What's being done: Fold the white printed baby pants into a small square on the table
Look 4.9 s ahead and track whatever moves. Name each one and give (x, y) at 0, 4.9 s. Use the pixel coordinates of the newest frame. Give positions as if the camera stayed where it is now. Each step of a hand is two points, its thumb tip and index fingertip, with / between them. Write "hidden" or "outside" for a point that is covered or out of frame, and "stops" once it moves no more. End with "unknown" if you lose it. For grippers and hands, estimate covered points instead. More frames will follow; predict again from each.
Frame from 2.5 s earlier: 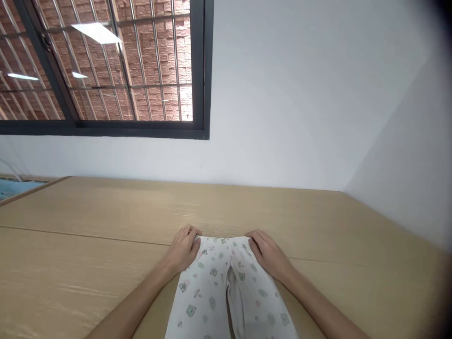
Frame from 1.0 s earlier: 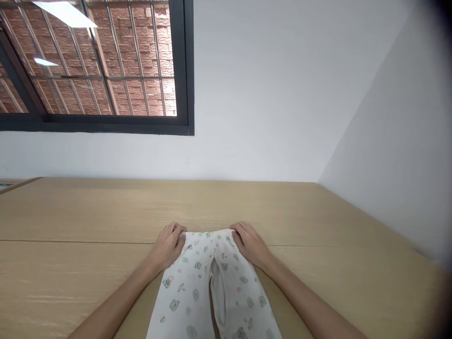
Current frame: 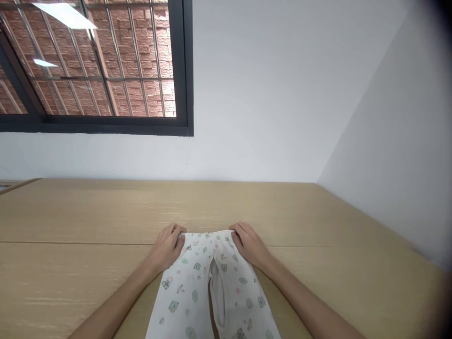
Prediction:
white printed baby pants: (211, 289) outside
right hand: (235, 232)/(230, 233) (173, 249)/(170, 231)

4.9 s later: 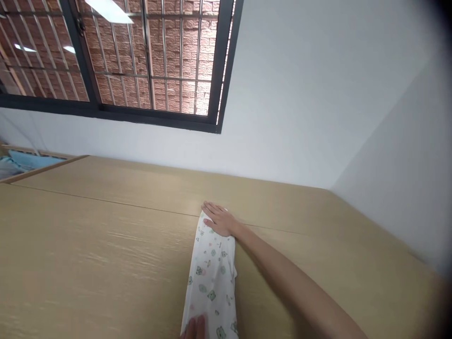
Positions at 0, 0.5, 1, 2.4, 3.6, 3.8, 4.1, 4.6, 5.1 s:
white printed baby pants: (212, 281) (215, 280) (212, 285) outside (220, 326) (216, 315) (216, 310) (221, 327) (217, 281)
right hand: (205, 221)/(203, 208) (219, 267)/(212, 244) outside outside outside/(187, 309) (198, 295)/(201, 266) (204, 273)/(209, 250) (216, 286)/(216, 272) (230, 281)/(231, 285)

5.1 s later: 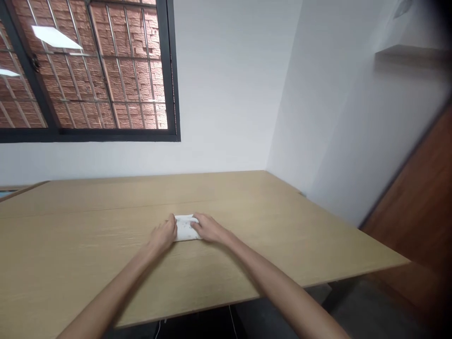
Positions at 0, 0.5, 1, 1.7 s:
white printed baby pants: (186, 228) (187, 221) (189, 217) (189, 214)
left hand: (173, 224)/(174, 224) (184, 217)/(184, 224) (183, 221)/(188, 222) (185, 229)/(191, 215)
right hand: (193, 224)/(192, 224) (194, 221)/(192, 216) (201, 213)/(199, 210) (185, 220)/(184, 210)

